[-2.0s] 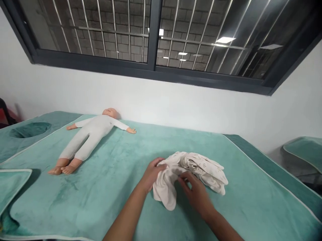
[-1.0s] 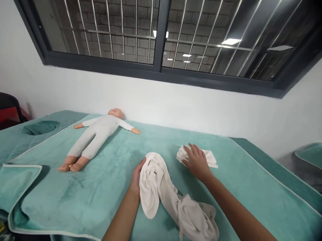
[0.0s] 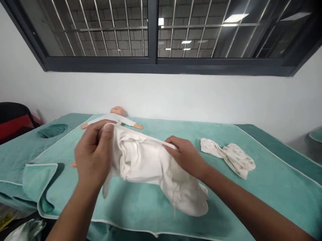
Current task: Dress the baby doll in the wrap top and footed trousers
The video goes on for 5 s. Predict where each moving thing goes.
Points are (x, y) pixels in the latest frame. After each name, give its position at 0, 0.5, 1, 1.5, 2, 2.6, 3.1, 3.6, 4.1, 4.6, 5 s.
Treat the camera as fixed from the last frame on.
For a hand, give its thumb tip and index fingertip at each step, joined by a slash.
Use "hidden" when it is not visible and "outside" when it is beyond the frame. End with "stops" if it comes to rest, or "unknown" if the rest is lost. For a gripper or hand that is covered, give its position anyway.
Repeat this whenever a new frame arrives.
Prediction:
white patterned wrap top: (153, 164) (170, 162) (177, 151) (170, 174) (163, 153) (161, 146) (161, 142) (160, 141) (160, 142) (158, 141) (158, 138)
left hand: (110, 126)/(113, 123) (159, 145)/(164, 142) (139, 135)/(149, 128) (133, 146)/(131, 146) (143, 133)/(137, 135) (152, 136)/(152, 135) (153, 135)/(151, 126) (153, 132)/(152, 126) (150, 134)/(149, 129) (152, 141)/(151, 136) (145, 155)/(150, 151)
right hand: (167, 145)/(166, 148) (188, 138)/(177, 134) (222, 137)/(204, 132) (213, 150)/(208, 151) (189, 137)/(186, 136) (169, 136)/(167, 132) (169, 133)/(168, 126) (165, 134)/(168, 127) (169, 133)/(168, 131) (159, 140)/(159, 135) (161, 151)/(159, 147)

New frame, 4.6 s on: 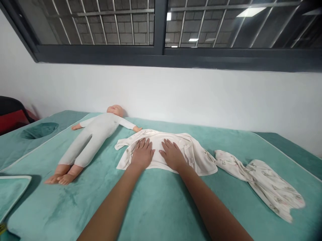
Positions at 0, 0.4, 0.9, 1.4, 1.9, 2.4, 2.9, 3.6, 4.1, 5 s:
left hand: (153, 150)/(152, 143) (144, 170)/(150, 165) (140, 168)/(142, 168) (135, 169)/(139, 171) (134, 168)/(139, 170) (134, 168)/(140, 170) (134, 168)/(140, 170) (134, 167)/(140, 170) (150, 143)/(152, 140) (154, 146)/(150, 139)
right hand: (162, 150)/(162, 143) (165, 166)/(162, 159) (172, 171)/(168, 169) (202, 175)/(196, 174) (206, 156)/(206, 156) (212, 138)/(211, 137) (191, 143)/(186, 139) (174, 138)/(175, 131) (173, 139)/(174, 132) (164, 150)/(165, 142)

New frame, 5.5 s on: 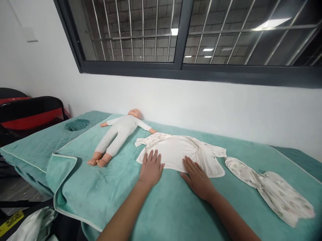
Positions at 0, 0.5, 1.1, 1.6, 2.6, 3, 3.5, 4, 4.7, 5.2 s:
left hand: (163, 163)/(162, 156) (139, 141)/(138, 140) (141, 142)/(146, 138) (139, 143)/(141, 141) (140, 142)/(141, 140) (140, 142)/(142, 140) (139, 142)/(141, 140) (154, 138)/(156, 135) (156, 138)/(156, 139) (161, 140)/(163, 134)

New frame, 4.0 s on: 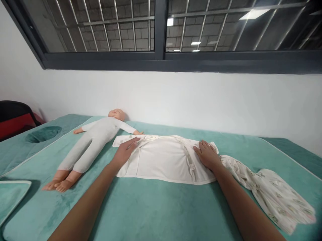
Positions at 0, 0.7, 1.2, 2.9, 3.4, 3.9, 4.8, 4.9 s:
white patterned wrap top: (164, 158) (165, 158) (165, 159) (150, 152) stops
baby doll: (98, 135) (98, 135) (98, 135) (98, 135) (99, 132) (106, 119) (173, 155) (173, 155)
left hand: (136, 143)/(139, 139) (140, 142)/(141, 142) (146, 143)/(148, 136) unknown
right hand: (195, 148)/(199, 143) (168, 160)/(168, 149) (167, 162)/(166, 151) (131, 127)/(137, 122) unknown

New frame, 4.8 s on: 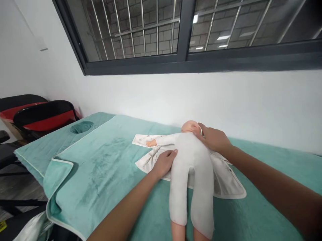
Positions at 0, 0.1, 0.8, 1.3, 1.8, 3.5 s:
white patterned wrap top: (219, 175) (219, 175) (164, 161) (162, 157) (162, 156) (200, 169)
left hand: (177, 151)/(179, 156) (173, 149)/(175, 152) (154, 143)/(156, 141) (150, 138)/(151, 137) (151, 137)/(152, 136) (161, 136)/(164, 136)
right hand: (194, 133)/(196, 128) (187, 132)/(188, 129) (162, 137)/(162, 135) (161, 139)/(163, 139) (161, 140)/(163, 140) unknown

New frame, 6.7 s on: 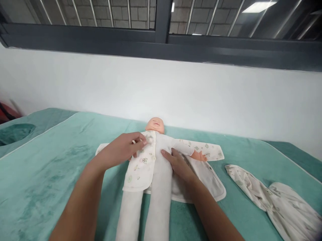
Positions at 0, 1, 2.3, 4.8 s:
white patterned wrap top: (174, 167) (176, 174) (171, 159) (157, 152)
baby doll: (153, 164) (150, 170) (145, 167) (150, 167)
left hand: (149, 142)/(148, 147) (198, 159)/(199, 154) (183, 136)/(181, 136) unknown
right hand: (163, 150)/(163, 154) (201, 165)/(198, 169) (187, 143)/(180, 138) unknown

